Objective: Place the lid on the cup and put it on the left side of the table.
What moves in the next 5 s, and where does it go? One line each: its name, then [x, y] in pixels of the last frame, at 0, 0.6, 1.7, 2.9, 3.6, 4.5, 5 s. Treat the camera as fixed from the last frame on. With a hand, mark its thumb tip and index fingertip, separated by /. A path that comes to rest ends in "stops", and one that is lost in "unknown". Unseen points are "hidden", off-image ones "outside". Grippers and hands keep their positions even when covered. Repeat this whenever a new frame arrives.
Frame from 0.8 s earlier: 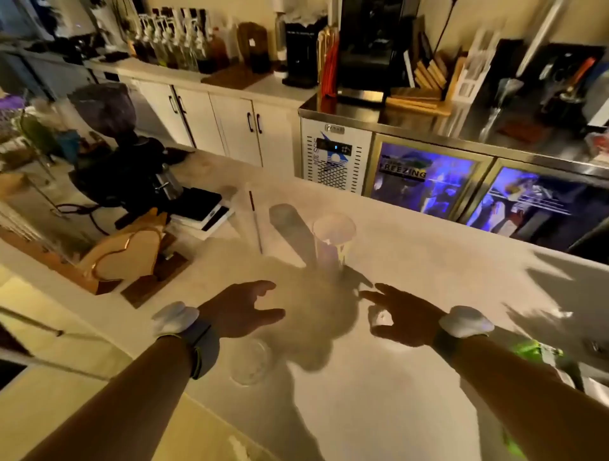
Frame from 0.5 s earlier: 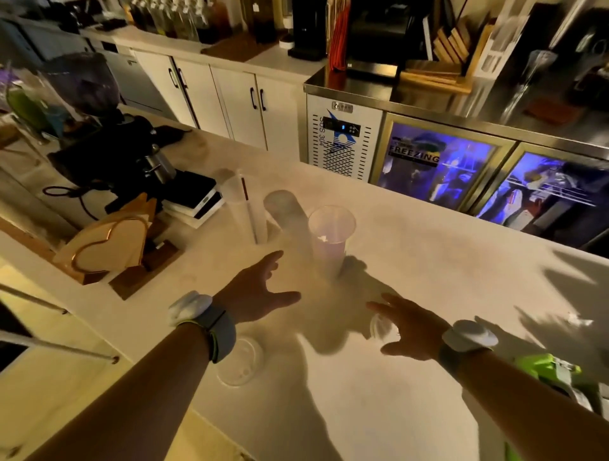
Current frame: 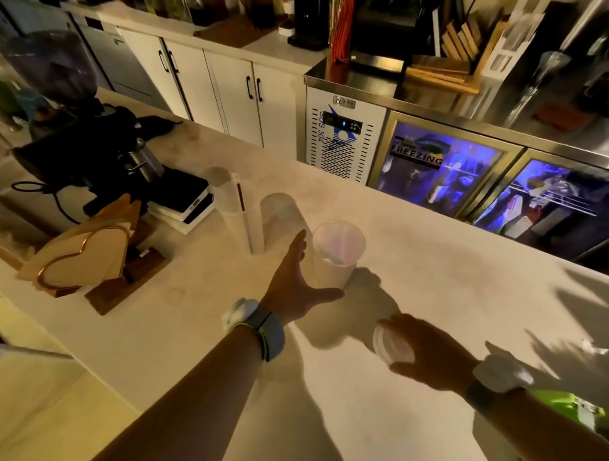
pastel-tinted plastic cup: [336, 257] [327, 263] hidden [240, 274] [175, 235] [176, 230] [177, 227]
white cup lid: [391, 345] [331, 240] [320, 237] [221, 244] [155, 205] [159, 199] [161, 198]
left hand: [346, 293]/[303, 231] [353, 278]/[324, 224] [345, 260]/[338, 239] [248, 280]/[229, 239] [176, 236]/[162, 210] [182, 233]/[166, 210] [185, 288]/[168, 270]
right hand: [385, 362]/[374, 315] [330, 269]/[323, 221] [309, 244]/[315, 229] [231, 288]/[241, 243] [168, 245]/[183, 212] [173, 245]/[191, 210] [194, 330]/[208, 290]

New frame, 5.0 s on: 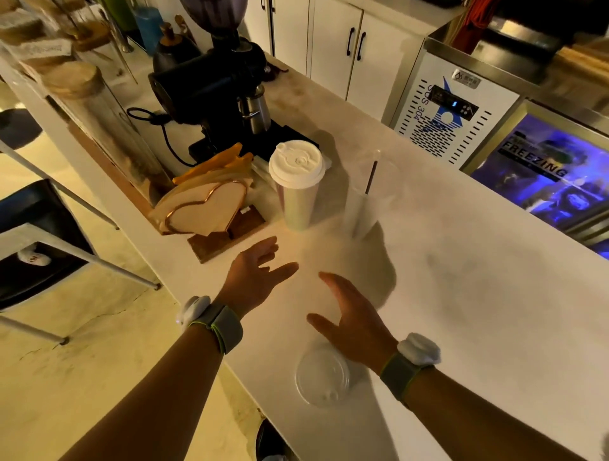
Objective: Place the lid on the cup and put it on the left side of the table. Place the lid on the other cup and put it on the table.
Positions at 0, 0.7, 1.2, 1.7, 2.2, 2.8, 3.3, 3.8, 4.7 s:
clear plastic cup with dark stripe: [367, 200] [367, 200] [367, 200] [377, 199] [383, 232] [377, 233] [371, 239] [384, 238] [359, 187]
clear cup lid: [322, 376] [322, 376] [421, 237] [399, 168] [387, 217] [376, 224] [379, 219] [384, 216] [359, 164]
left hand: [298, 263]/[276, 237] [349, 308]/[314, 250] [393, 226]/[339, 178] [405, 209]/[370, 169] [415, 244]/[381, 200] [402, 224]/[388, 212] [398, 251]/[374, 209] [388, 252]/[370, 212] [366, 189]/[345, 164]
right hand: [306, 311]/[319, 270] [322, 384]/[326, 331] [404, 242]/[425, 198] [388, 166]/[396, 128] [374, 223]/[371, 189] [363, 220]/[365, 202] [365, 209]/[364, 183] [381, 251]/[388, 222] [353, 198]/[363, 170]

